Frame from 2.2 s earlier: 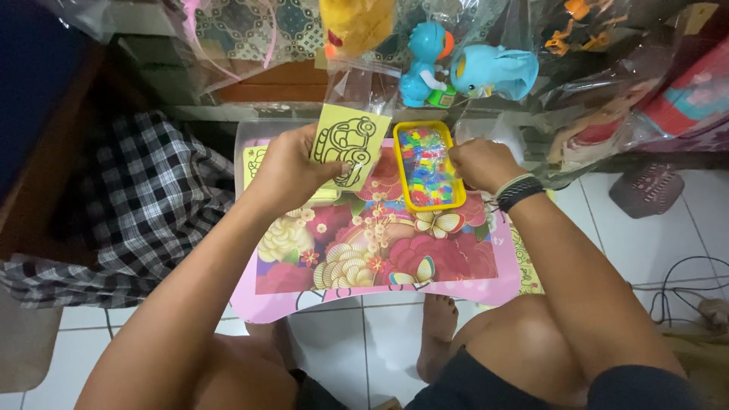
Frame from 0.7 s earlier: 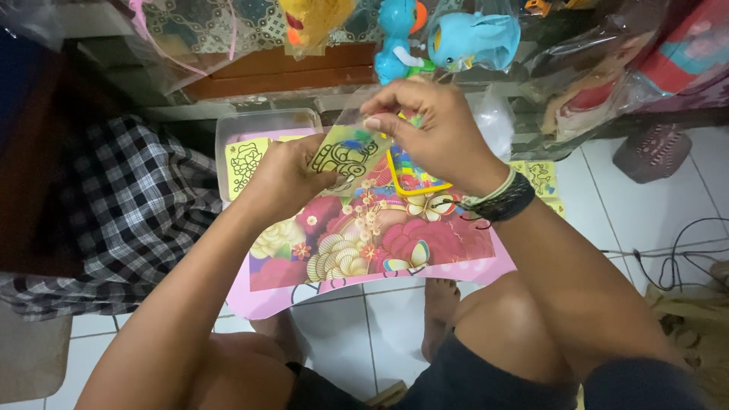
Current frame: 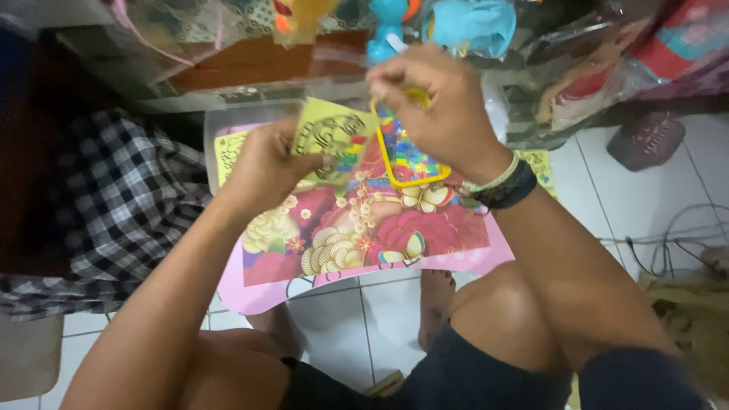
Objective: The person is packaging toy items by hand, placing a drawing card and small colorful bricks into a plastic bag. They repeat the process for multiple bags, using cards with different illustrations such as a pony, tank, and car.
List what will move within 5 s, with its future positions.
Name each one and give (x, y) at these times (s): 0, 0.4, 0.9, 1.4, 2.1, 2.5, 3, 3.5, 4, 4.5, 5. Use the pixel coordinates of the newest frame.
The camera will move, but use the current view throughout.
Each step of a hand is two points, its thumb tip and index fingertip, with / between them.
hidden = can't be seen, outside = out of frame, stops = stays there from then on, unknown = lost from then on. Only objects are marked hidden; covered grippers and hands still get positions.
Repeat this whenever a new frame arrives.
yellow car card in clear plastic bag: (334, 139) (282, 104) (277, 108) (278, 107) (279, 102) (281, 103) (269, 107) (265, 106) (267, 104) stops
small packet of colorful pieces: (352, 153) (304, 117) (296, 119) (299, 121) (298, 118) (299, 120) (288, 123) (285, 121) (287, 119) stops
left hand: (322, 163)/(325, 146) (277, 132)/(272, 109) (278, 129)/(271, 115) (280, 132)/(269, 122) (278, 130)/(270, 117) (276, 131)/(273, 104) (262, 134)/(257, 107) stops
right hand: (382, 90)/(378, 82) (392, 95)/(385, 90) (345, 125)/(341, 126) (335, 144)/(337, 136) (375, 123)/(378, 123) (359, 124)/(357, 123) (356, 125)/(360, 126) (351, 133)/(351, 135) (350, 135)/(352, 134) (342, 139)/(343, 135) (346, 131)/(343, 127)

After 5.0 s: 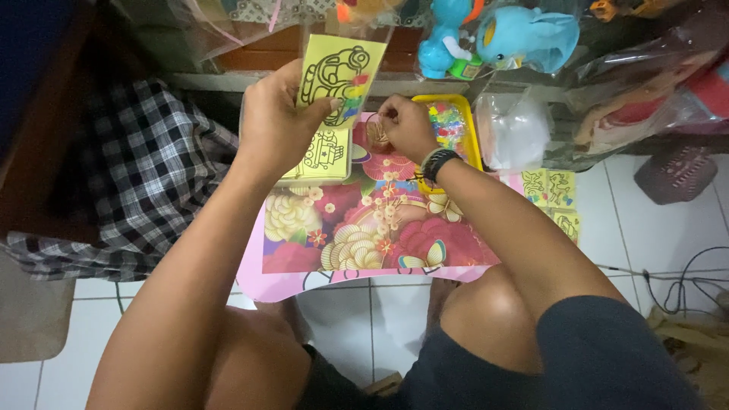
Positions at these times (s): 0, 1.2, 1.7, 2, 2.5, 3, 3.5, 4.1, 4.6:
yellow car card in clear plastic bag: (339, 80) (401, 110) (402, 124) (390, 119) (396, 122) (401, 133) (393, 131) (405, 129) (397, 123)
small packet of colorful pieces: (354, 97) (388, 127) (396, 148) (396, 141) (401, 143) (393, 161) (380, 165) (387, 162) (385, 154)
small wooden stick: (380, 123) (425, 97) (422, 139) hidden hidden hidden hidden hidden hidden
left hand: (327, 107)/(325, 81) (356, 139)/(367, 115) (374, 152)/(374, 136) (375, 146)/(379, 128) (377, 148)/(383, 128) (394, 138)/(391, 91) (362, 83)/(375, 106) (382, 117)/(395, 89) (372, 111)/(378, 75)
right hand: (385, 120)/(382, 116) (428, 84)/(429, 79) (426, 97)/(424, 99) (442, 63)/(437, 56) (417, 98)/(422, 64) (421, 104)/(421, 106) (410, 91)/(411, 81) (432, 76)/(430, 93) (416, 105)/(427, 61)

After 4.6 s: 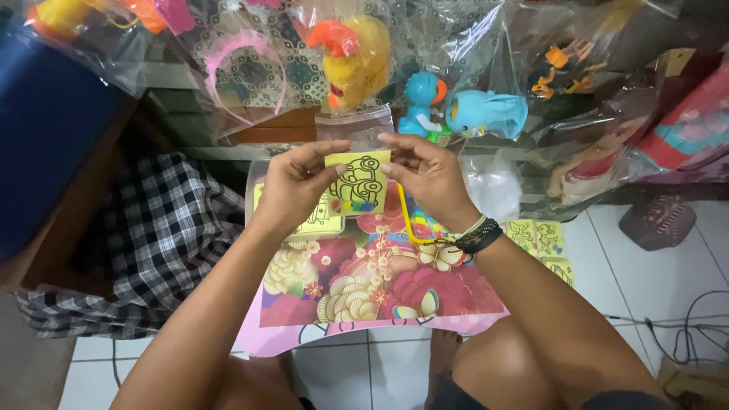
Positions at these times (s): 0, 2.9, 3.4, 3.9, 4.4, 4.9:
yellow car card in clear plastic bag: (358, 181) (553, 335) (591, 301) hidden hidden hidden
clear plastic bag: hidden hidden hidden hidden (474, 189) (371, 214)
small packet of colorful pieces: (358, 206) (542, 351) hidden hidden hidden hidden
right hand: (380, 166)/(385, 132) (572, 333)/(576, 331) (555, 223)/(557, 220) (469, 205)/(483, 202) (486, 192)/(486, 191) (404, 218)/(402, 215)

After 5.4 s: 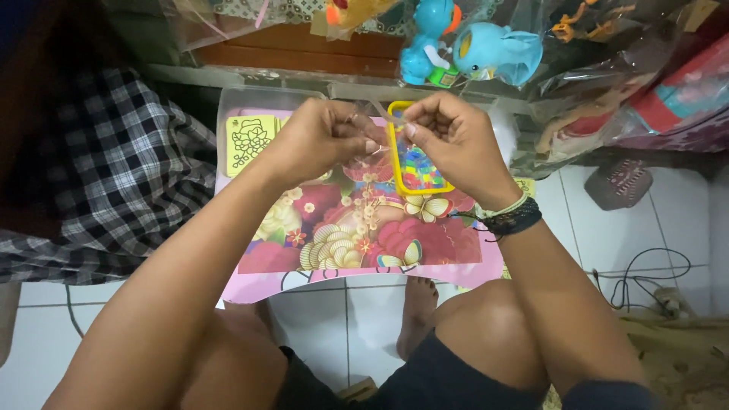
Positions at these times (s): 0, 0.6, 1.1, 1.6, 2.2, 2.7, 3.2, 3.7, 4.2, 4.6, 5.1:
yellow flower drawing card: (249, 143) (249, 143) (249, 143) (249, 143) (249, 143) (254, 145) (504, 35) (475, 83) (443, 96) (414, 115) (380, 135)
clear plastic bag: (376, 142) (350, 166) (337, 145) (365, 139) (199, 114) (206, 101) (316, 94) (377, 133) (369, 141) (363, 150) (359, 155)
left hand: (373, 148)/(379, 138) (369, 145)/(364, 130) (357, 139)/(366, 129) (346, 146)/(358, 116) (188, 107)/(188, 94) (200, 103)/(196, 86) (309, 100)/(309, 83) (377, 140)/(379, 119) (375, 140)/(381, 122) (359, 152)/(375, 133) (373, 135)/(379, 122)
right hand: (408, 129)/(406, 112) (375, 161)/(371, 170) (377, 163)/(365, 128) (379, 147)/(378, 148) (284, 139)/(284, 111) (275, 136)/(279, 118) (508, 70)/(508, 65) (492, 97)/(484, 92) (466, 108)/(464, 113) (443, 114)/(443, 122) (407, 134)/(417, 151)

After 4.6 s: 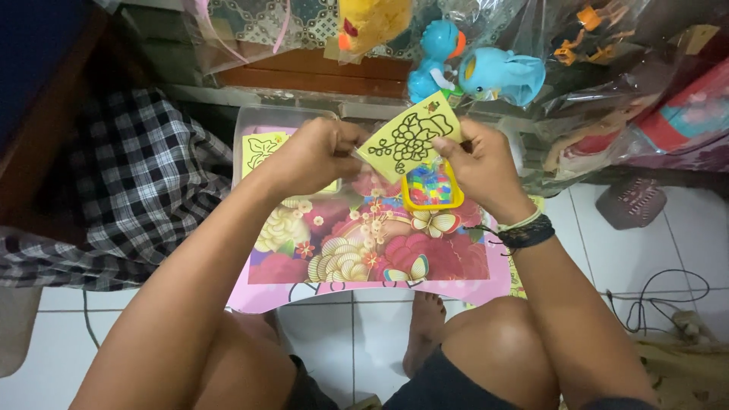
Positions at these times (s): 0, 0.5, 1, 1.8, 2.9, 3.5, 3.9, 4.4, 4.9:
yellow flower drawing card: (410, 139) (373, 158) (343, 179) (346, 146) (322, 139) (359, 150) (379, 160) (392, 165) (365, 131)
clear plastic bag: (362, 171) (359, 175) (352, 180) (349, 131) (346, 119) (366, 130) (372, 147) (378, 153) (360, 114)
small packet of colorful pieces: hidden hidden hidden hidden (429, 181) (465, 108) (411, 132) (393, 147) (370, 131)
left hand: (359, 172)/(374, 154) (372, 157)/(378, 145) (369, 169)/(369, 155) (329, 151)/(332, 129) (338, 149)/(334, 127) (343, 152)/(349, 126) (347, 163)/(345, 144) (356, 170)/(365, 143) (344, 138)/(345, 115)
right hand: (439, 138)/(439, 145) (404, 156)/(414, 172) (377, 167)/(381, 153) (440, 191)/(433, 180) (440, 189)/(435, 182) (472, 116)/(482, 109) (421, 137)/(419, 128) (405, 149)/(404, 127) (437, 113)/(433, 103)

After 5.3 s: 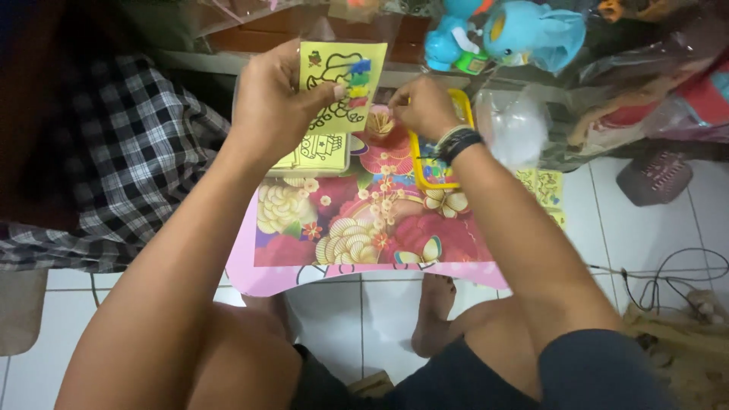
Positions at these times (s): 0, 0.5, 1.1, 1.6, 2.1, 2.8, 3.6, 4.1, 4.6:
yellow flower drawing card: (339, 88) (337, 75) (387, 106) (387, 125) (392, 127) (404, 127) (412, 135) (402, 134) (399, 137)
clear plastic bag: (342, 71) (339, 65) (397, 92) (402, 112) (402, 107) (409, 109) (418, 116) (402, 118) (400, 129)
small packet of colorful pieces: (359, 85) (354, 75) (398, 114) (400, 128) (406, 134) (415, 151) (405, 165) (399, 164) (395, 160)
small wooden stick: hidden (382, 127) (508, 68) (440, 105) (420, 129) hidden hidden hidden hidden
left hand: (338, 92)/(334, 67) (334, 81)/(333, 56) (367, 121)/(374, 85) (374, 131)/(374, 104) (386, 135)/(385, 116) (400, 147)/(397, 115) (384, 96)/(364, 13) (385, 112)/(396, 87) (386, 125)/(395, 95)
right hand: (399, 111)/(395, 110) (388, 112)/(390, 118) (506, 76)/(516, 68) (450, 104)/(449, 99) (444, 104)/(442, 90) (451, 102)/(454, 105) (456, 95)/(451, 113) (445, 107)/(464, 54) (432, 127)/(428, 102)

